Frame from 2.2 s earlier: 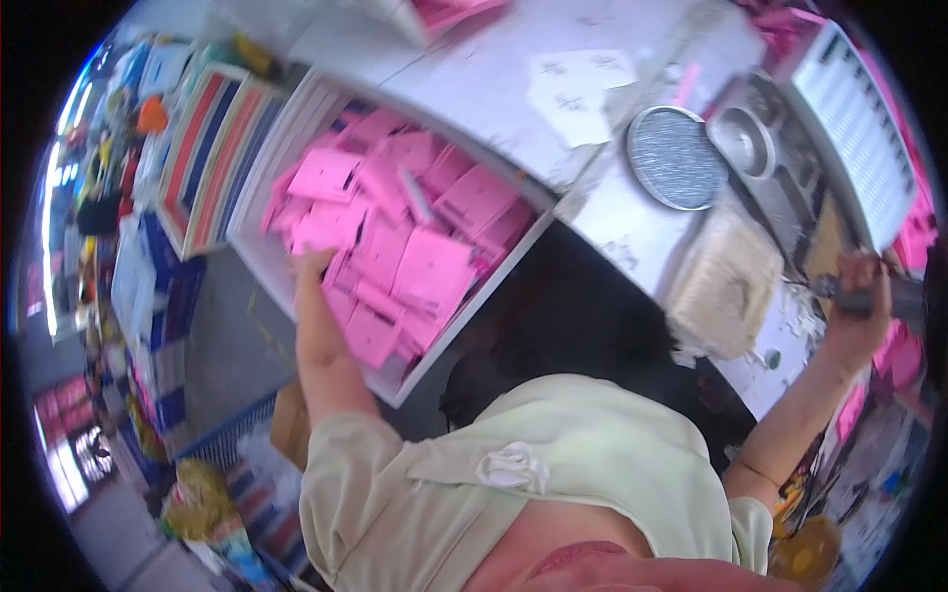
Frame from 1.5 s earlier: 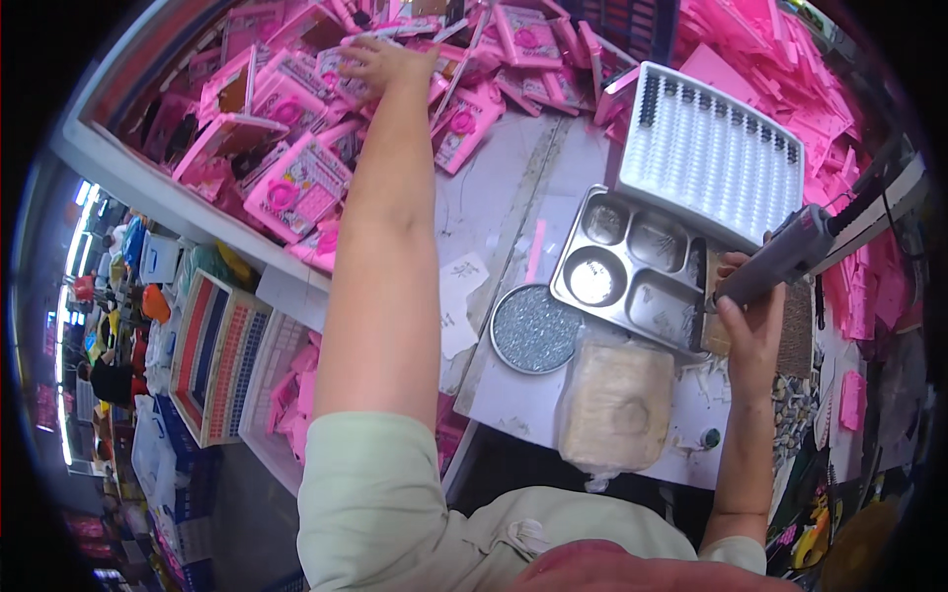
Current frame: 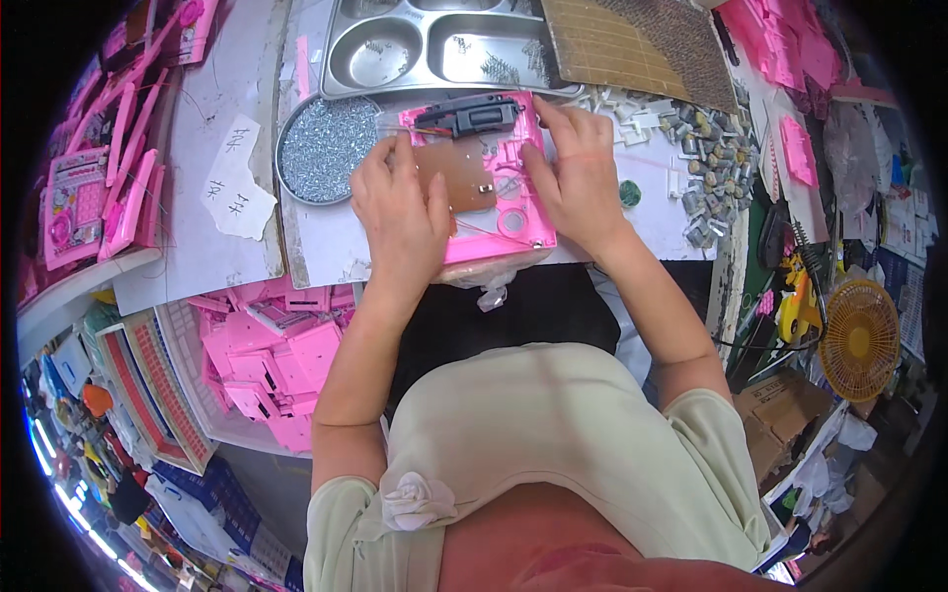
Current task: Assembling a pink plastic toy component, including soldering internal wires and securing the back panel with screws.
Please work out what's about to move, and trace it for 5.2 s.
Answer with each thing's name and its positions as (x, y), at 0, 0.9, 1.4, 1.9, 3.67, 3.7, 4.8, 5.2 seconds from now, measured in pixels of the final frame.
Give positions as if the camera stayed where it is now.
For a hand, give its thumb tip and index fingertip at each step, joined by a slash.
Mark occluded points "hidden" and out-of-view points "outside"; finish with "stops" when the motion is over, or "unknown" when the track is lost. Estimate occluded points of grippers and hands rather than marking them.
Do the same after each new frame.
pink toy panel with circuit board: (477, 175) (477, 178) (472, 180) (475, 188) (470, 186) (469, 186) (468, 191) (473, 181)
left hand: (437, 178)/(406, 135) (511, 203)/(500, 174) (530, 267)/(533, 241) (427, 281)/(415, 285) (446, 285)/(440, 267) (446, 284)/(440, 267) (436, 294)/(435, 273) (477, 55)/(482, 40)
right hand: (530, 150)/(541, 100) (518, 132)/(534, 118) (564, 290)/(551, 276) (468, 274)/(461, 245) (516, 212)/(508, 201) (520, 219)/(511, 209) (596, 146)/(602, 135) (625, 155)/(626, 144)

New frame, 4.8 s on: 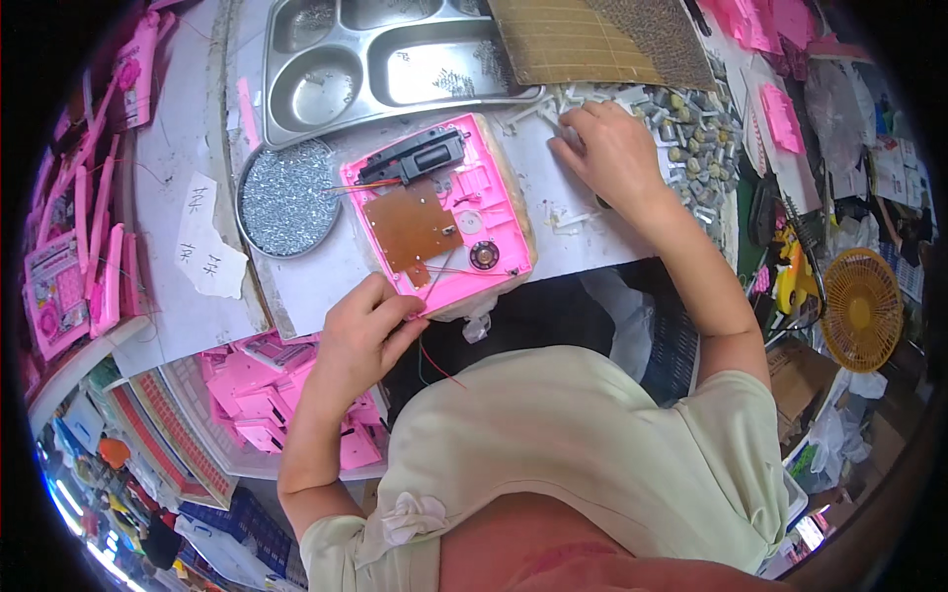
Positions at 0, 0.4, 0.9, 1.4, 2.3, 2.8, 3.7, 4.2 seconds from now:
white plastic latch: hidden (608, 145) (580, 159) (490, 280) (627, 244) (620, 215) (483, 220) (472, 222)
left hand: (420, 329)/(415, 309) (425, 69)/(428, 51) (401, 94)/(390, 73) (425, 271)/(409, 255) (451, 197)/(444, 203) (478, 220)/(476, 209) (435, 208)/(438, 204) (440, 214)/(438, 211)
right hand: (567, 147)/(572, 133) (598, 158)/(599, 145) (545, 181)/(541, 143) (480, 289)/(469, 268) (623, 257)/(591, 235) (634, 233)/(595, 201) (518, 222)/(498, 203) (501, 238)/(484, 216)

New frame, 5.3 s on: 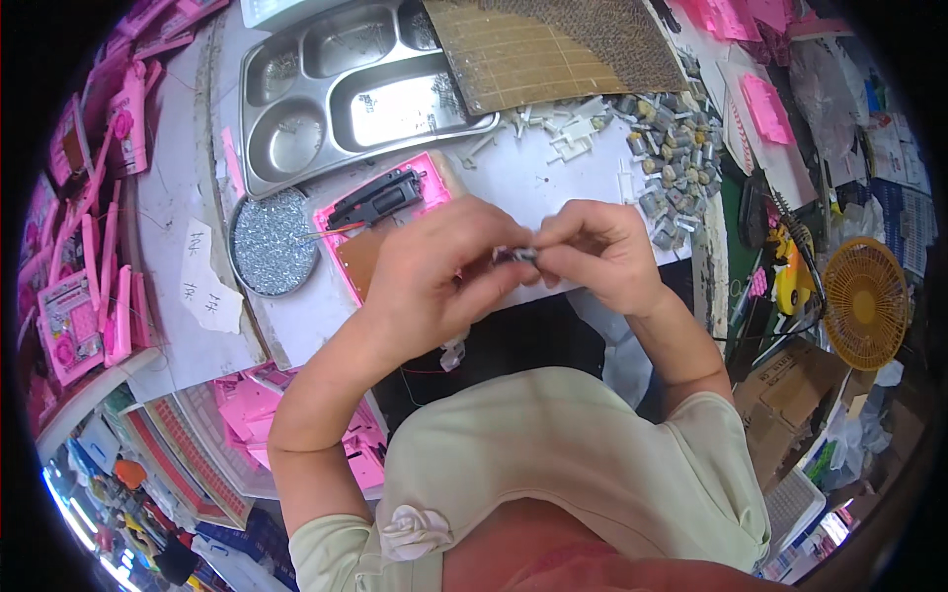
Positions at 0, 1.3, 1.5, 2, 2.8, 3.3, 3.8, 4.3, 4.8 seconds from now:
pink toy panel with circuit board: (388, 229) (388, 229) (388, 229) (388, 229) (388, 229) (388, 229) (388, 229) (388, 229) (409, 246)
small gray solenoid: (521, 256) (626, 230) (623, 207) (598, 206) (596, 214) (495, 277) (489, 296) (472, 304) (493, 234)
small metal plunger with spring: hidden hidden hidden (491, 246) (495, 301) (491, 299) (470, 303) (461, 314) hidden
left hand: (519, 270)/(518, 242) (457, 5)/(450, 3) (484, 67)/(481, 62) (460, 242)/(467, 231) (473, 308)/(480, 297) (479, 309)/(467, 278) (471, 310)/(459, 300) (453, 310)/(442, 301) (445, 253)/(438, 233)
right hand: (539, 259)/(533, 251) (636, 255)/(617, 199) (622, 233)/(618, 189) (600, 225)/(593, 191) (592, 242)/(576, 199) (500, 300)/(475, 258) (499, 309)/(482, 283) (490, 313)/(472, 307) (509, 253)/(494, 238)

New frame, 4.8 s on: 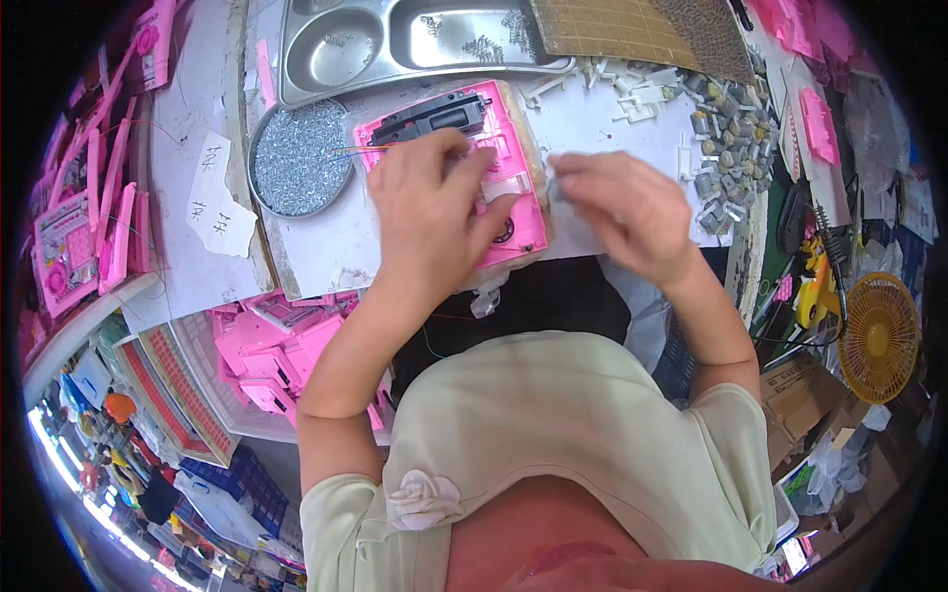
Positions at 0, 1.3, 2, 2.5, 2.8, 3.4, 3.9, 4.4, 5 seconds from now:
small gray solenoid: (555, 178) (508, 147) (501, 146) stops
black soldering iron: (831, 259) (831, 259) (831, 259) (831, 259) (831, 259) (836, 350) (649, 226) (619, 212) (619, 219)
left hand: (495, 191)/(493, 168) (428, 198)/(418, 195) (443, 174)/(435, 131) (461, 155)/(459, 159) (417, 162)/(416, 157) (433, 153)/(433, 146) (486, 170)/(483, 156) stops
right hand: (570, 201)/(564, 180) (515, 156)/(508, 132) (485, 157)/(475, 145) (507, 180)/(491, 171) (768, 216)/(763, 213) (841, 362)/(838, 349) (630, 237)/(646, 208) (598, 230)/(610, 205) (601, 237)/(612, 212)

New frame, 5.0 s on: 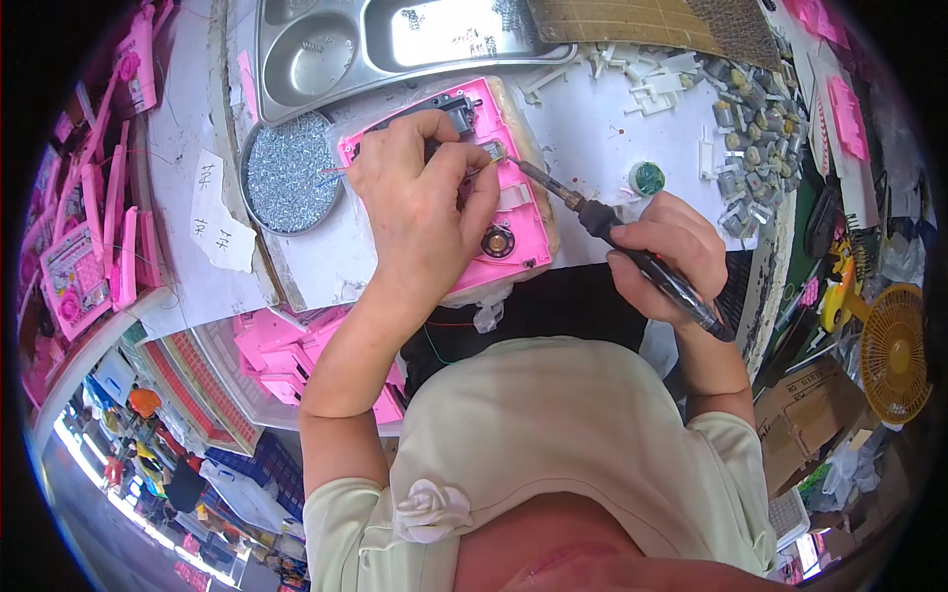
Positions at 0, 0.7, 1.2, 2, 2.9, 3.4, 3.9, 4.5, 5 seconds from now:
black soldering iron: (625, 240) (634, 225) (611, 222) (626, 237) (507, 125) (432, 113) (537, 155) (541, 223) (540, 218)
left hand: (484, 173)/(478, 159) (478, 161)/(472, 147) (482, 160)/(475, 148) (484, 158)/(475, 155) (425, 154)/(418, 146) (424, 163)/(430, 155) (424, 163)/(412, 164) stops
right hand: (610, 248)/(621, 226) (614, 233)/(628, 212) (590, 228)/(600, 208) (606, 232)/(616, 225) (502, 170)/(482, 97) (440, 140)/(405, 76) (523, 178)/(536, 119) (551, 222)/(541, 202) (548, 218)/(532, 205)

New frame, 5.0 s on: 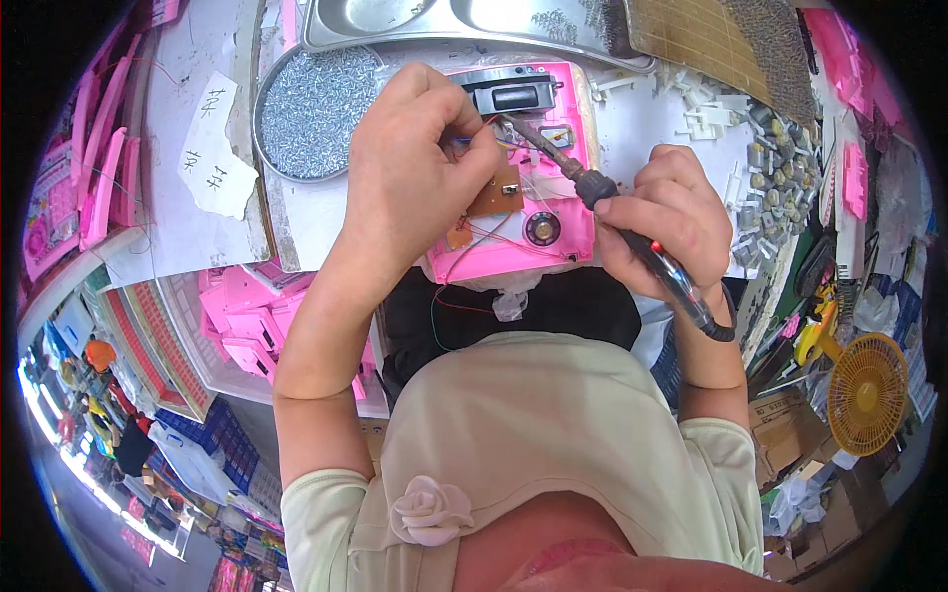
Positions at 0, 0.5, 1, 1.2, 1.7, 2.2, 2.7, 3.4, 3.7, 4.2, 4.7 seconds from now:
black soldering iron: (622, 216) (639, 218) (622, 211) (621, 210) (623, 208) (650, 227) (693, 227) (699, 218) (698, 263) (671, 255) (666, 258)
left hand: (481, 131)/(466, 134) (483, 133)/(466, 135) (483, 133)/(467, 132) (483, 133)/(468, 130) (483, 127)/(468, 130) (483, 127)/(468, 130) (476, 145)/(458, 122) (531, 182)/(532, 166) (517, 212)/(527, 197) stops
right hand: (602, 216)/(604, 201) (621, 220)/(627, 201) (606, 210)/(603, 190) (604, 207)/(601, 187) (604, 204)/(602, 183) (630, 223)/(638, 203) (675, 223)/(694, 204) (678, 231)/(701, 201) (689, 277)/(690, 244) (649, 261)/(651, 242) (651, 259)/(648, 248)

